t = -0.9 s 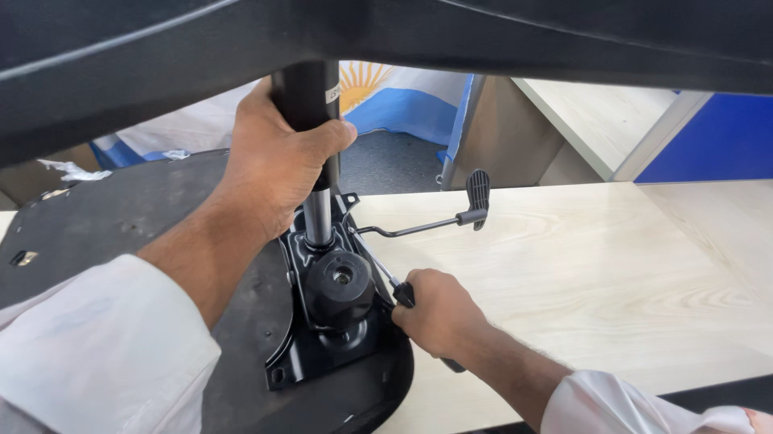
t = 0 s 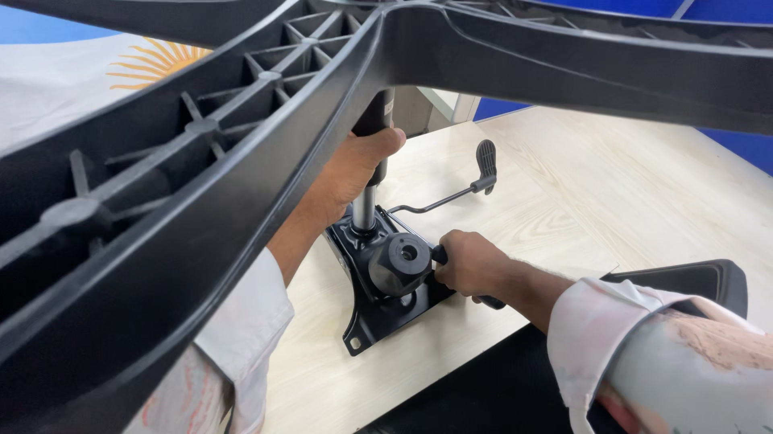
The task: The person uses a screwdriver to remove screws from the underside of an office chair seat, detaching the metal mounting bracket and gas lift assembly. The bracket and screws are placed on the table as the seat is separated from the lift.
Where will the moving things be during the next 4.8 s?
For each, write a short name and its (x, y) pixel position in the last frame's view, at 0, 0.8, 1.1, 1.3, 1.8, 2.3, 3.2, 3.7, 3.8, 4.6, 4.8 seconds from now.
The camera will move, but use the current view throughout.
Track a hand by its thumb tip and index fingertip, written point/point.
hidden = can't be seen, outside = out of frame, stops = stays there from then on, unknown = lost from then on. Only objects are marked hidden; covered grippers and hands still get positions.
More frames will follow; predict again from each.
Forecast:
chair base with gas lift and metal bracket: (366, 235) (392, 232) (388, 243) stops
black-handled screwdriver: (440, 254) (469, 265) (485, 263) (474, 248) (285, 328) outside outside outside outside outside outside
left hand: (404, 149)/(389, 142) (347, 211)/(333, 193) (244, 330)/(238, 306) (181, 393)/(184, 375) outside outside outside outside outside outside outside
right hand: (443, 271)/(451, 269) (457, 269)/(460, 277) (460, 260)/(466, 272) (450, 246)/(457, 258) (257, 344)/(267, 340) outside outside outside outside outside outside

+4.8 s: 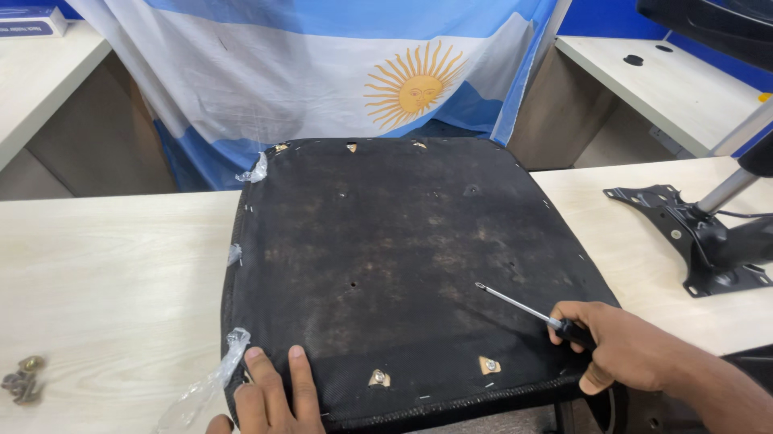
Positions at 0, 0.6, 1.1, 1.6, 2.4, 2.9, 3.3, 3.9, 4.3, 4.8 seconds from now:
black-handled screwdriver: (564, 328) (527, 384) (587, 360) (563, 336) (537, 299) (575, 307) (588, 312) (577, 302) (576, 299) (585, 328)
black chair seat cushion: (413, 271) (442, 267) (464, 278) stops
left hand: (294, 380)/(298, 348) (464, 376)/(453, 344) (467, 392)/(452, 384) (494, 397)/(476, 395) (446, 352)/(442, 344) (516, 368)/(501, 362) (509, 356)/(497, 354) (502, 359)/(485, 355) (506, 360)/(490, 360) (504, 365)/(488, 361)
right hand: (587, 394)/(561, 350) (579, 433)/(531, 358) (590, 375)/(569, 331) (544, 360)/(511, 286) (567, 267)/(547, 231) (581, 279)/(560, 234) (593, 298)/(572, 250) (562, 281)/(569, 254) (558, 315)/(558, 306) (566, 294)/(535, 256)

